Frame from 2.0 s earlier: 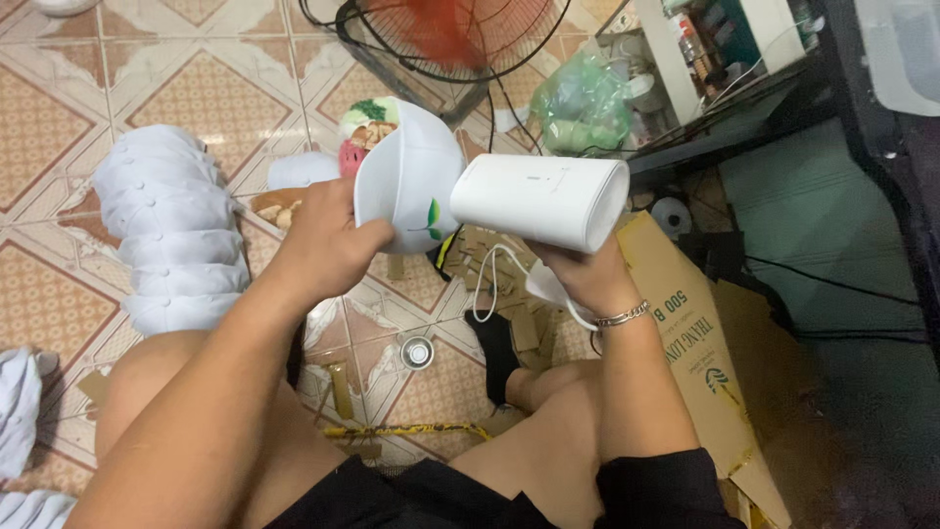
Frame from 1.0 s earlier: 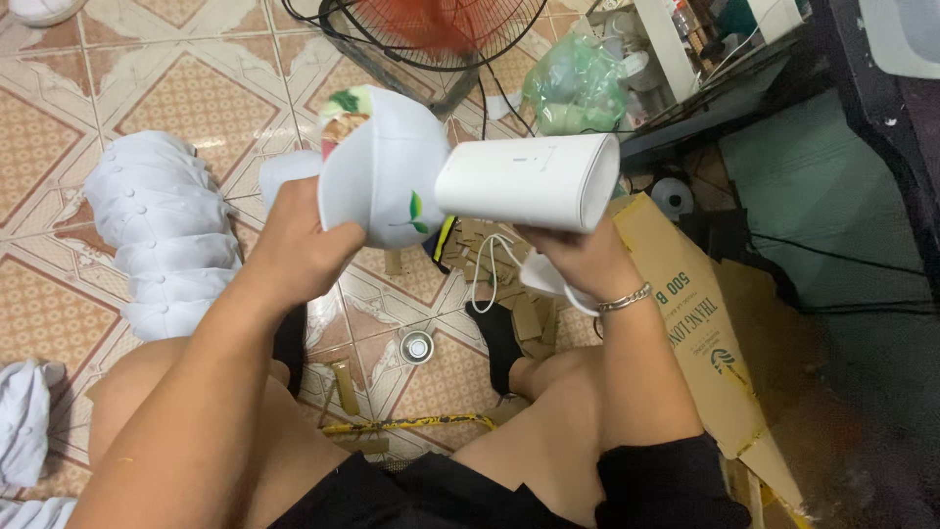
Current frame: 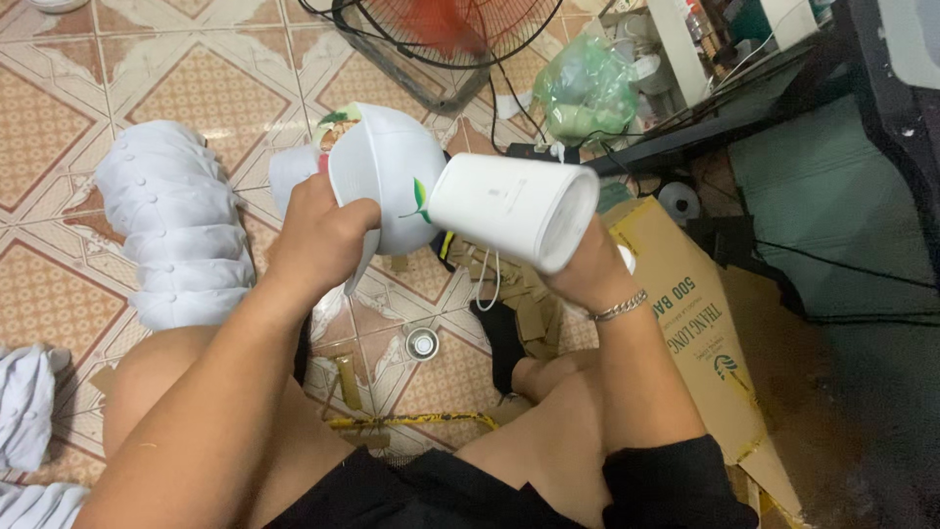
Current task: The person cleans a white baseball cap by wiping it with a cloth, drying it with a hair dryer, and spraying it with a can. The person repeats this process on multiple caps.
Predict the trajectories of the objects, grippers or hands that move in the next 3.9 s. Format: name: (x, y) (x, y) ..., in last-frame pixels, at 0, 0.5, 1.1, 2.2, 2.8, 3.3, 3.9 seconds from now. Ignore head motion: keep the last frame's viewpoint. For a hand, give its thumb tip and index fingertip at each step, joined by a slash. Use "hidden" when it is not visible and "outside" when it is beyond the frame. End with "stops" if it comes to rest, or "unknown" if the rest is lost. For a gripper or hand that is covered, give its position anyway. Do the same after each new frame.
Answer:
white baseball cap with green sprout logo: (388, 179) (365, 154) (374, 144) (381, 149) (371, 143) (379, 140) (389, 141)
white handheld dryer / steamer: (514, 212) (549, 197) (518, 186) (551, 170) (500, 197) (530, 179) (568, 165)
left hand: (370, 210)/(376, 203) (349, 186)/(365, 186) (397, 220)/(403, 216) (416, 237)/(418, 227) (394, 226)/(397, 212) (386, 222)/(386, 184) (375, 229)/(380, 199)
right hand: (513, 258)/(523, 204) (524, 233)/(538, 203) (495, 210)/(493, 209) (518, 196)/(514, 196) (490, 216)/(492, 207) (493, 212)/(492, 211) (521, 205)/(519, 201)

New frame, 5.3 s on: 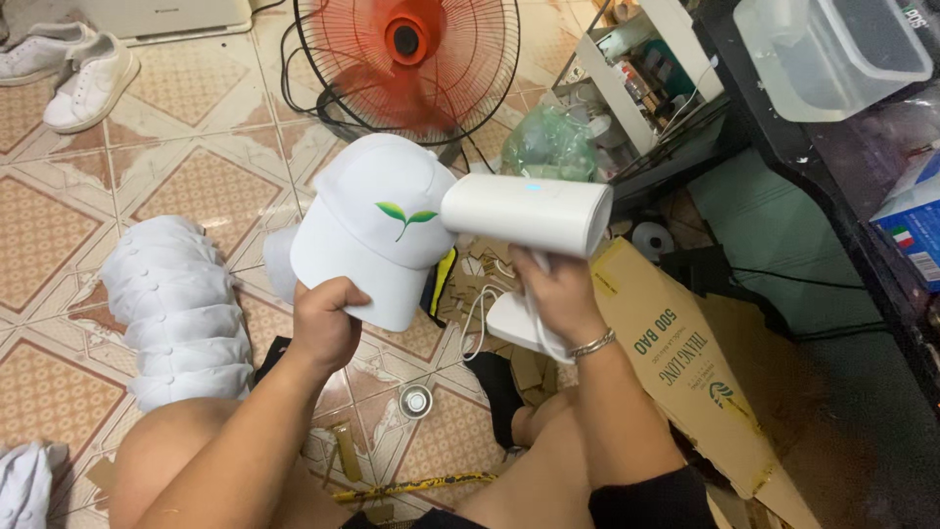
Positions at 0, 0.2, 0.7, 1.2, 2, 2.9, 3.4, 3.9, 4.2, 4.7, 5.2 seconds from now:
white baseball cap with green sprout logo: (374, 228) (373, 225) (368, 237) (376, 234) (386, 268) (370, 300) (330, 254) (353, 241) (352, 225) (338, 206) (347, 201)
white handheld dryer / steamer: (527, 220) (517, 221) (480, 248) (456, 289) (498, 235) (528, 228) (542, 233) (534, 221) (545, 218) (494, 246) (493, 232)
brown and green plush toy: hidden hidden (316, 210) (327, 242) (348, 236) (357, 235) hidden hidden hidden hidden hidden
left hand: (358, 292)/(364, 262) (365, 291)/(374, 286) (356, 284)/(361, 274) (362, 303)/(372, 240) (337, 330)/(377, 271) (264, 346)/(313, 305) (222, 312)/(275, 249) (272, 286)/(319, 229) (264, 292)/(316, 228) (320, 286)/(327, 228) (372, 294)/(375, 296)
right hand: (517, 250)/(519, 245) (505, 255)/(505, 243) (491, 292)/(487, 260) (482, 302)/(474, 263) (501, 281)/(502, 257) (529, 272)/(531, 249) (538, 268)/(543, 244) (525, 267)/(529, 245) (522, 268)/(527, 244) (488, 276)/(493, 250) (473, 276)/(472, 257)

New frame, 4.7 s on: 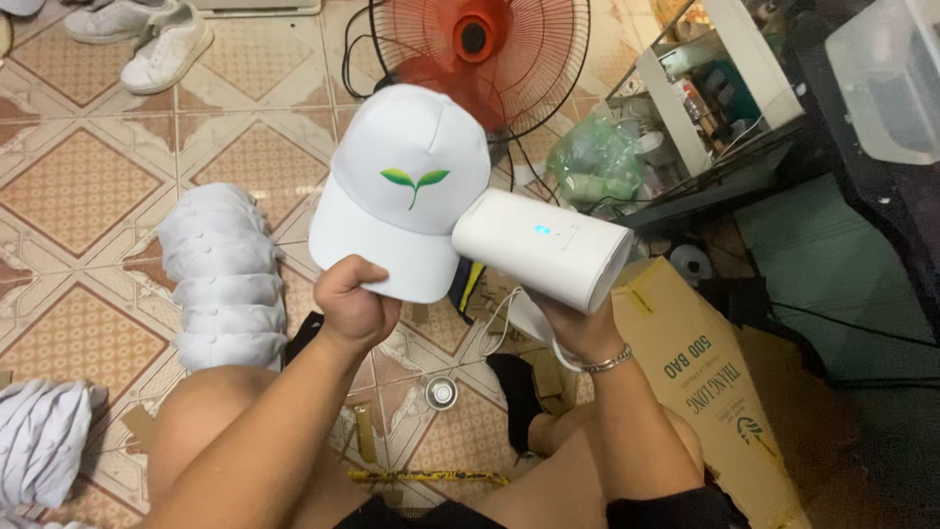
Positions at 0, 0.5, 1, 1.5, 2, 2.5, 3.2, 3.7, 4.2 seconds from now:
white baseball cap with green sprout logo: (402, 191) (407, 188) (431, 206) (434, 218) (432, 223) (436, 232) (434, 231) (433, 219) (418, 217)
white handheld dryer / steamer: (543, 250) (544, 236) (503, 285) (509, 280) (496, 288) (538, 232) (520, 233) (527, 217) (516, 232)
left hand: (376, 266)/(388, 212) (419, 281)/(421, 284) (419, 276)/(420, 204) (424, 285)/(434, 210) (416, 289)/(432, 214) (414, 295)/(429, 219) (417, 294)/(433, 214) (413, 289)/(427, 215) (395, 289)/(408, 223)
right hand: (534, 278)/(542, 253) (517, 276)/(518, 258) (505, 316)/(502, 281) (508, 317)/(504, 275) (512, 306)/(505, 265) (524, 275)/(519, 245) (512, 274)/(517, 240) (518, 264)/(520, 237) (521, 263)/(525, 236)

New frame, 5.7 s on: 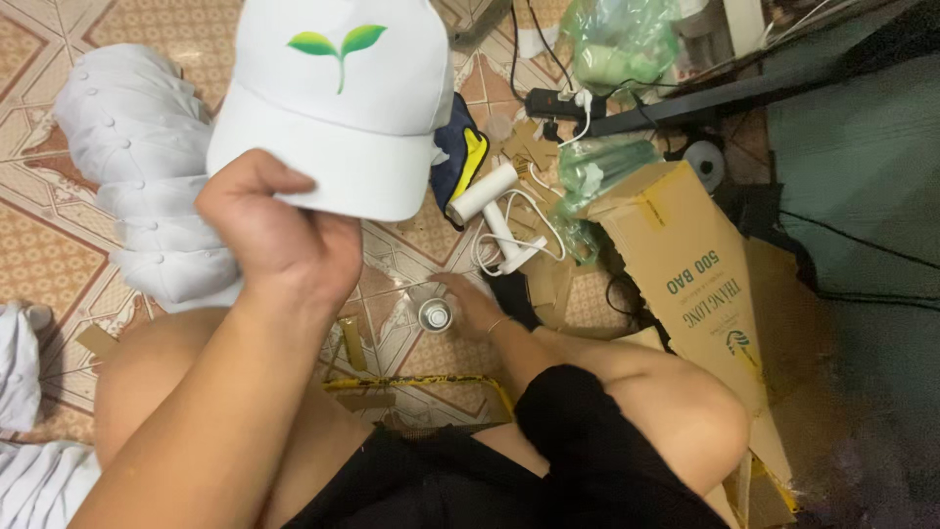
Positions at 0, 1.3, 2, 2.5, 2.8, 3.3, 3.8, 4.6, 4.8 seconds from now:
white baseball cap with green sprout logo: (335, 100) (482, 179) (509, 175) (525, 203) (526, 206) (524, 204) (523, 188) (524, 197) (444, 155)
metal spray can: (436, 314) (554, 528) (579, 528) (594, 401) (603, 438) (580, 432) (636, 402) (589, 382) (528, 369)
left hand: (292, 168)/(298, 100) (418, 246)/(447, 180) (421, 246)/(463, 185) (431, 261)/(474, 202) (428, 270)/(469, 214) (429, 274)/(461, 221) (453, 285)/(469, 271) (455, 307)/(472, 295) (406, 270)/(414, 275)
right hand: (456, 320)/(434, 280) (628, 466)/(592, 377) (610, 486)/(655, 393) (587, 336)/(677, 304) (588, 367)/(691, 346) (563, 375)/(652, 349) (577, 354)/(674, 333) (552, 338)/(631, 286) (498, 335)/(580, 308)

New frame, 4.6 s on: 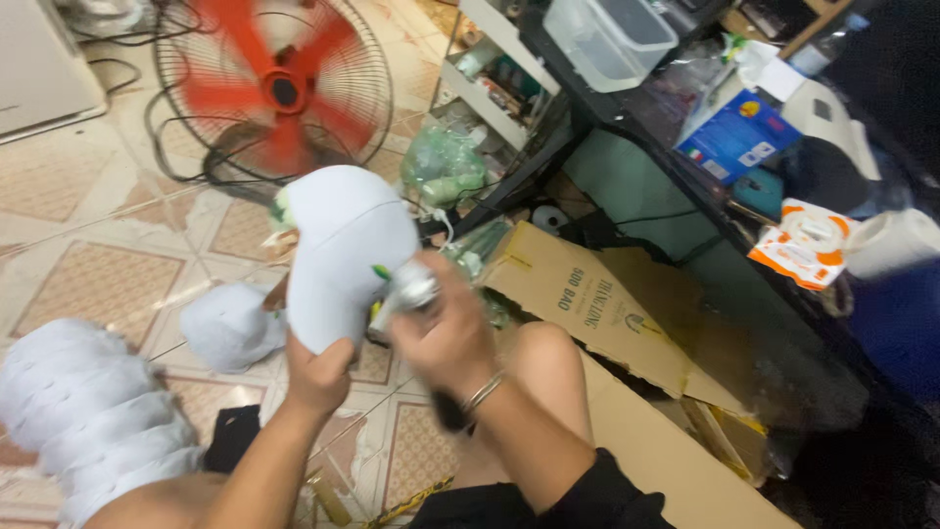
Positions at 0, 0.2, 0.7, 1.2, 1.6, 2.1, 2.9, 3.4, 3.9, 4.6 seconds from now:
white baseball cap with green sprout logo: (347, 253) (297, 257) (252, 275) (261, 268) (343, 400) (426, 527) (515, 374) (459, 378) (361, 348) (200, 225)
metal spray can: (426, 326) (407, 353) (350, 420) (360, 421) (368, 422) (379, 424) stops
brown and green plush toy: (282, 232) hidden hidden hidden (240, 425) (240, 477) outside (284, 422) (303, 418) (303, 418)
left hand: (341, 339)/(347, 325) (307, 339)/(312, 338) (239, 334)/(225, 283) (269, 328)/(268, 306) (380, 423)/(369, 394) (398, 484)/(384, 447) outside (283, 417)/(225, 426) (398, 452)/(380, 389) (189, 242)/(215, 250)
right hand: (395, 315)/(412, 259) (381, 345)/(413, 297) (342, 448)/(345, 403) (328, 402)/(358, 353) (466, 502)/(461, 474) outside/(456, 527) (569, 371)/(564, 358) (526, 373)/(517, 366) (402, 418)/(392, 380) (345, 264)/(348, 262)

